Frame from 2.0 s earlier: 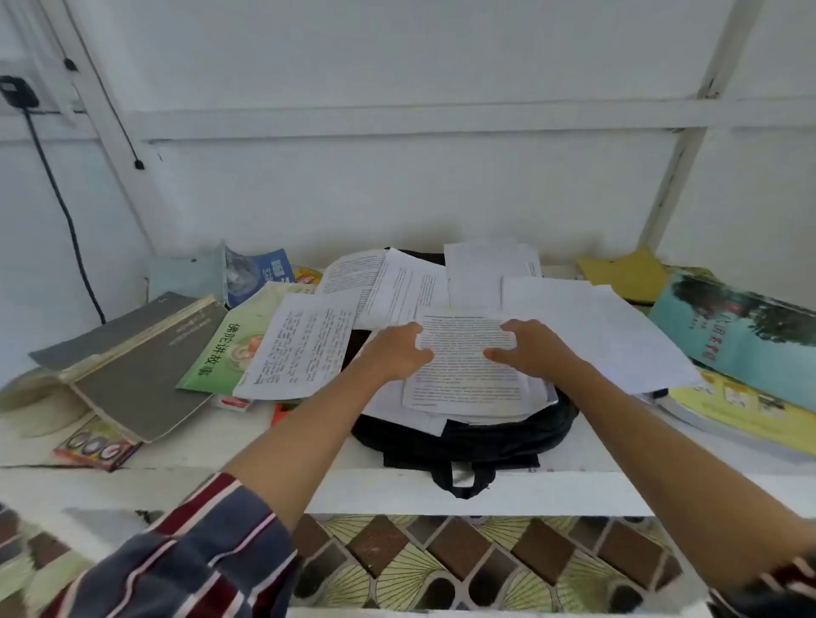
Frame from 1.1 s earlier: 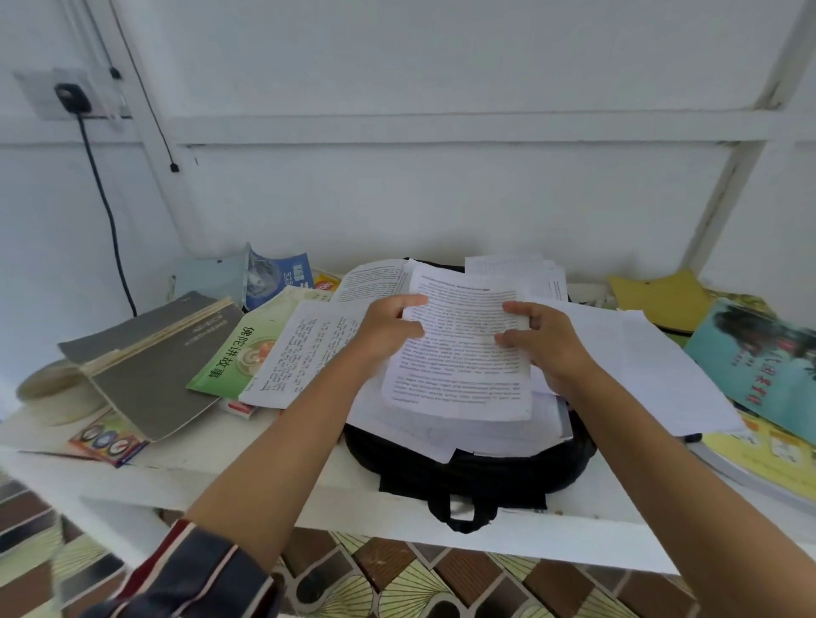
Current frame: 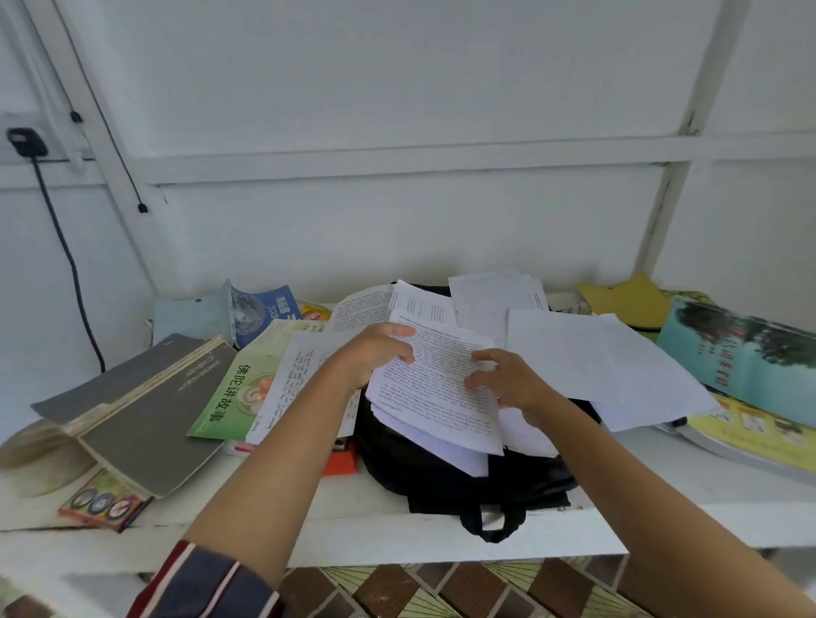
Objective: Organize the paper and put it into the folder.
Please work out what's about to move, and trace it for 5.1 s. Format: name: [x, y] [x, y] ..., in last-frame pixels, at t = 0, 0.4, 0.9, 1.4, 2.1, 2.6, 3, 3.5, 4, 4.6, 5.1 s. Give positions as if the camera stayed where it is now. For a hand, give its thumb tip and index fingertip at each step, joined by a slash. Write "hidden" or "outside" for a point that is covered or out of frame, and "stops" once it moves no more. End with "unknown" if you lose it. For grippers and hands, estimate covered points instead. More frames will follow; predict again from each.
stack of printed papers: [437, 382] [420, 372] [369, 368] [475, 352] [557, 366] [578, 312] [625, 366] [620, 366] [624, 342] [509, 306] [504, 333]
blank white sheet: [431, 433] [423, 419] [343, 431] hidden hidden hidden hidden hidden hidden hidden hidden
blank white sheet: [650, 380] [650, 380] [650, 380] [650, 380] [650, 380] [650, 380] [650, 380] [650, 380] [672, 395] hidden hidden
left hand: [413, 361]/[419, 334] [392, 355]/[406, 338] [353, 346]/[370, 309] [445, 345]/[452, 301] [532, 353]/[525, 324] [555, 297]/[560, 260] [597, 362]/[582, 330] [590, 359]/[581, 323] [606, 327]/[611, 284] [484, 303]/[479, 269] [484, 324]/[464, 295]
right hand: [462, 380]/[465, 355] [452, 372]/[453, 351] [415, 384]/[414, 342] [505, 349]/[501, 311] [582, 357]/[573, 334] [604, 305]/[599, 279] [646, 352]/[631, 329] [641, 350]/[638, 324] [648, 337]/[647, 313] [540, 297]/[538, 273] [527, 323]/[534, 299]

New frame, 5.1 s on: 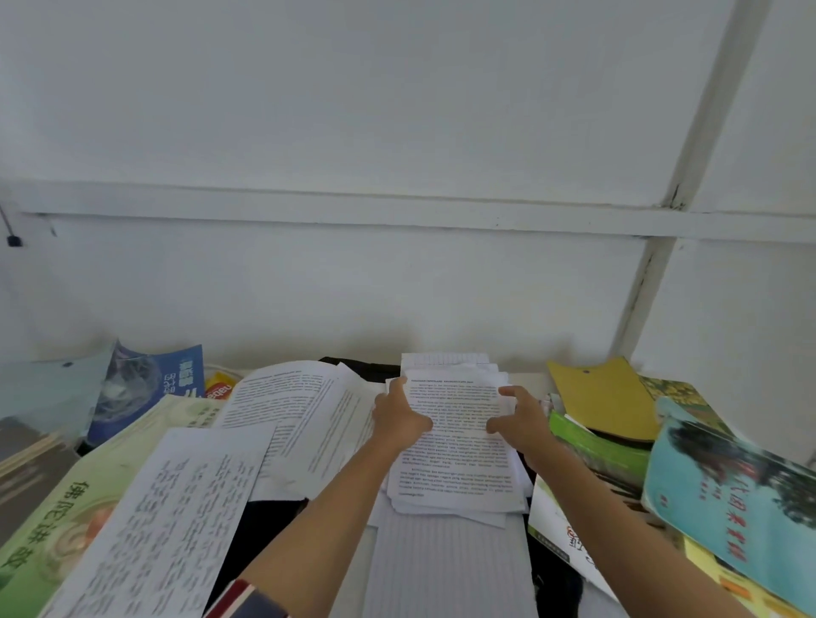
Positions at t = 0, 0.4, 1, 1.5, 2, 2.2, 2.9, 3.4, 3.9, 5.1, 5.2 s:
stack of printed papers: [456, 436] [459, 441] [455, 448] [457, 345] [441, 391] [443, 386] [456, 549] [459, 563] [465, 563] [461, 413] [420, 397]
bundle of lined sheets: [446, 366] [446, 366] [451, 366] [462, 241] [443, 301] [450, 295] hidden hidden hidden hidden hidden
bundle of lined sheets: [449, 561] [449, 561] [449, 561] [449, 561] [449, 561] [449, 561] [449, 561] [449, 561] outside hidden hidden
left hand: [432, 425]/[411, 380] [438, 418]/[412, 371] [428, 426]/[415, 375] [416, 335]/[431, 298] [409, 408]/[422, 375] [409, 400]/[429, 366] [407, 541]/[415, 477] [412, 561]/[424, 488] [407, 556]/[435, 488] [414, 408]/[429, 349] [378, 391]/[393, 337]
right hand: [486, 427]/[497, 392] [483, 423]/[489, 389] [477, 430]/[470, 387] [483, 342]/[487, 301] [462, 405]/[456, 368] [463, 398]/[458, 356] [492, 523]/[472, 476] [491, 560]/[483, 498] [499, 557]/[489, 488] [501, 413]/[496, 361] [458, 398]/[454, 348]

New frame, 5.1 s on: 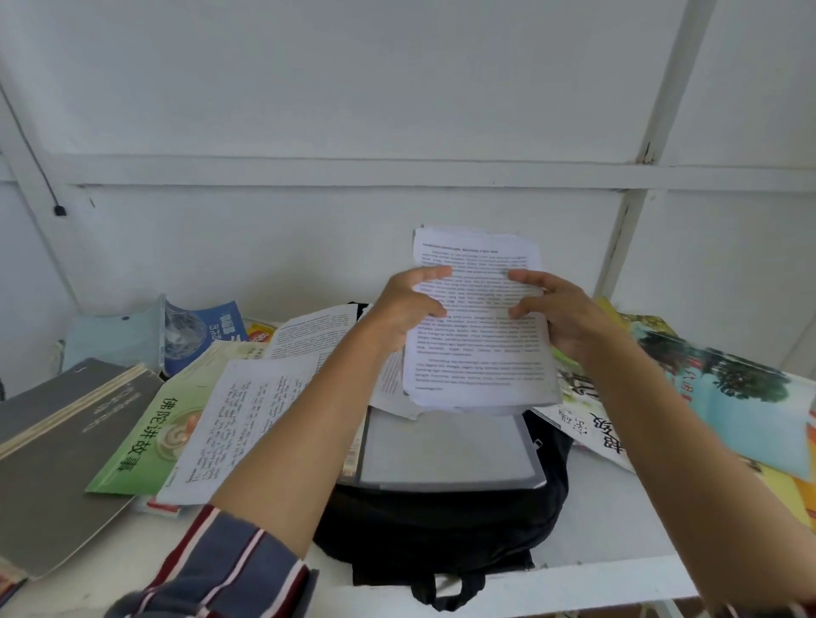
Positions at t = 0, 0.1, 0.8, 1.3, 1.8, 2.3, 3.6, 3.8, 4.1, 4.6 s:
stack of printed papers: [478, 319] [444, 312] [395, 366] [411, 371] [411, 341] [320, 341] [237, 396] [282, 354] [324, 360] [324, 360]
printed sheet: [393, 380] [393, 380] [383, 427] [408, 435] hidden hidden hidden hidden hidden hidden
printed sheet: [310, 335] [310, 335] [310, 335] [310, 335] [310, 335] [327, 423] hidden hidden hidden hidden
left hand: [442, 316]/[451, 274] [412, 308]/[420, 268] [370, 355]/[379, 329] [383, 364]/[400, 333] [388, 342]/[399, 300] [288, 323]/[296, 278] [210, 378]/[223, 337] [245, 341]/[257, 305] [289, 350]/[301, 322] [295, 351]/[300, 319]
right hand: [509, 315]/[504, 277] [475, 310]/[470, 273] [416, 360]/[423, 339] [425, 367]/[430, 342] [437, 340]/[439, 309] [349, 331]/[342, 305] [269, 377]/[262, 346] [309, 336]/[302, 310] [352, 345]/[341, 325] [348, 353]/[339, 324]

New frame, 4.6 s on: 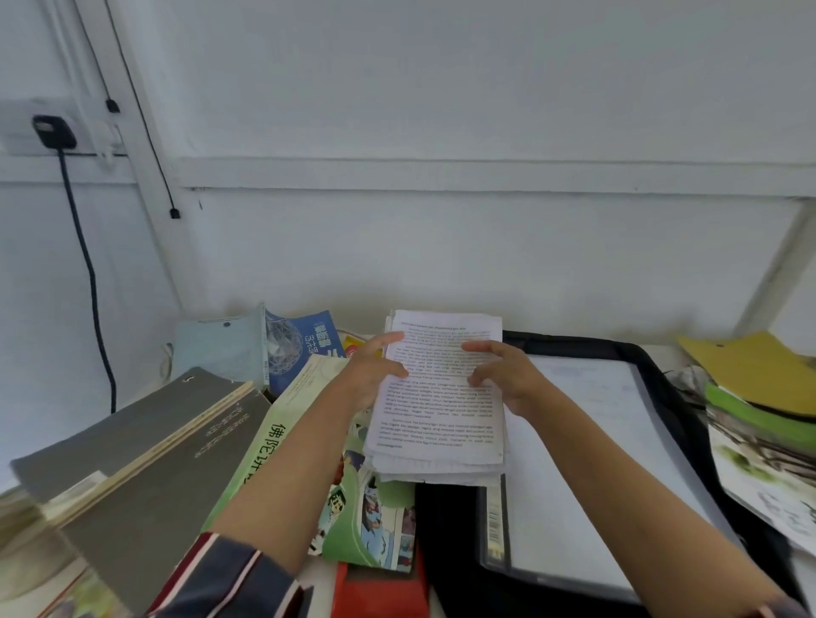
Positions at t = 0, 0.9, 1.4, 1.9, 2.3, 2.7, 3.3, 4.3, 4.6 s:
stack of printed papers: [440, 392] [589, 386] [591, 379] [595, 379] [596, 363] [598, 373] [706, 422] [734, 401] [619, 394]
clear plastic folder: [597, 459] [597, 459] [597, 459] [597, 459] [597, 459] [597, 459] [597, 459] [595, 474] [489, 450]
left hand: [409, 379]/[411, 341] [533, 401]/[559, 363] [542, 407]/[571, 370] [547, 403]/[568, 379] [550, 385]/[571, 365] [560, 392]/[580, 361] [614, 349]/[612, 339] [595, 371]/[598, 374] [372, 354]/[390, 328]
right hand: [470, 387]/[458, 352] [613, 412]/[619, 386] [617, 404]/[615, 366] [623, 402]/[635, 372] [620, 391]/[623, 359] [617, 397]/[618, 364] [736, 419]/[732, 378] [767, 401]/[757, 375] [647, 389]/[632, 359]

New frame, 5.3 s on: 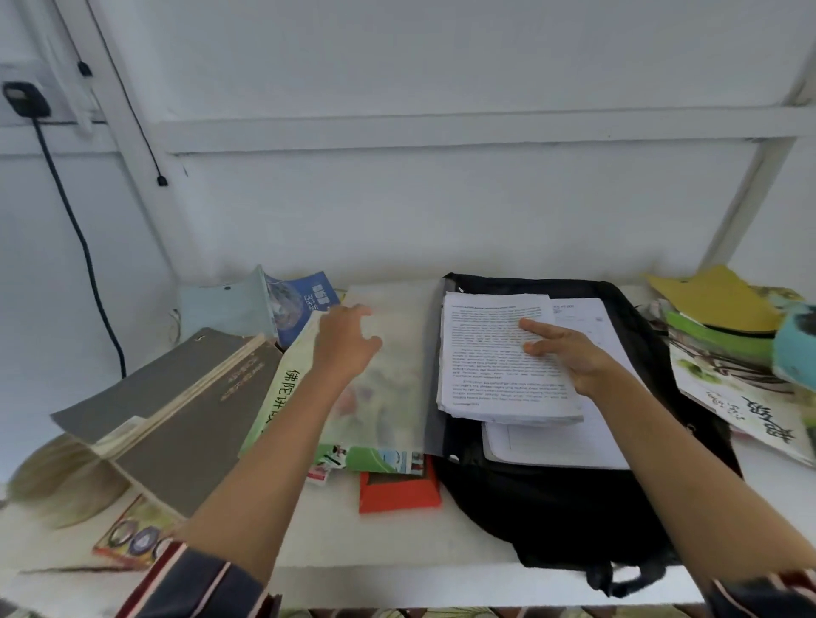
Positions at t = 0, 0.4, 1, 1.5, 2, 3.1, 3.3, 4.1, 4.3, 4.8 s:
stack of printed papers: [505, 357] [514, 361] [510, 362] [490, 348] [419, 366] [383, 364] [370, 366] [379, 343] [427, 336] [597, 372]
clear plastic folder: [446, 376] [447, 382] [443, 382] [453, 375] [456, 378] [457, 375] [455, 373] [458, 368] [480, 369] [590, 380]
left hand: [375, 338]/[367, 309] [437, 373]/[426, 330] [431, 375]/[433, 327] [448, 357]/[435, 339] [437, 340]/[423, 322] [332, 350]/[318, 326] [334, 358]/[321, 333] [350, 328]/[334, 287] [407, 300]/[388, 247] [645, 276]/[596, 242]
right hand: [520, 349]/[512, 324] [530, 357]/[522, 331] [526, 356]/[517, 331] [505, 340]/[499, 314] [450, 342]/[471, 298] [437, 356]/[436, 340] [426, 350]/[424, 343] [427, 305]/[436, 288] [431, 272]/[425, 290] [618, 297]/[599, 298]

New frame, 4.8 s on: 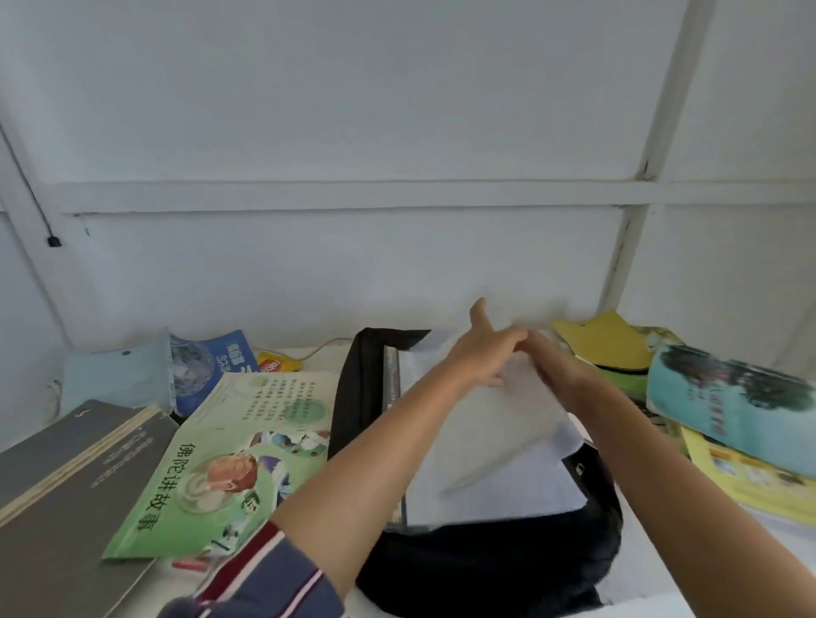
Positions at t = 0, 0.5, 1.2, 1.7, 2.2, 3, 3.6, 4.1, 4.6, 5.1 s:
stack of printed papers: [491, 420] [487, 433] [486, 434] [501, 466] [487, 501] [514, 523] [625, 572] [667, 550] [687, 557] [693, 554]
clear plastic folder: [478, 431] [467, 432] [462, 435] [474, 467] [460, 503] [473, 522] [581, 569] [618, 552] [643, 553] [650, 553]
black backpack: [478, 542] [478, 542] [478, 542] [478, 542] [478, 542] [478, 542] [420, 448] [426, 448] [424, 445] [426, 441]
left hand: [520, 329]/[482, 298] [418, 416]/[376, 388] [408, 438]/[405, 386] [410, 452]/[410, 389] [391, 474]/[389, 403] [402, 483]/[401, 415] [441, 580]/[459, 543] [403, 487]/[429, 501] [429, 500]/[449, 454] [436, 509]/[449, 503]
right hand: [504, 347]/[488, 349] [504, 404]/[510, 374] [505, 397]/[487, 375] [521, 428]/[509, 387] [517, 464]/[513, 404] [524, 498]/[522, 451] [653, 542]/[653, 481] [696, 529]/[688, 462] [712, 524]/[711, 458] [716, 523]/[714, 456]

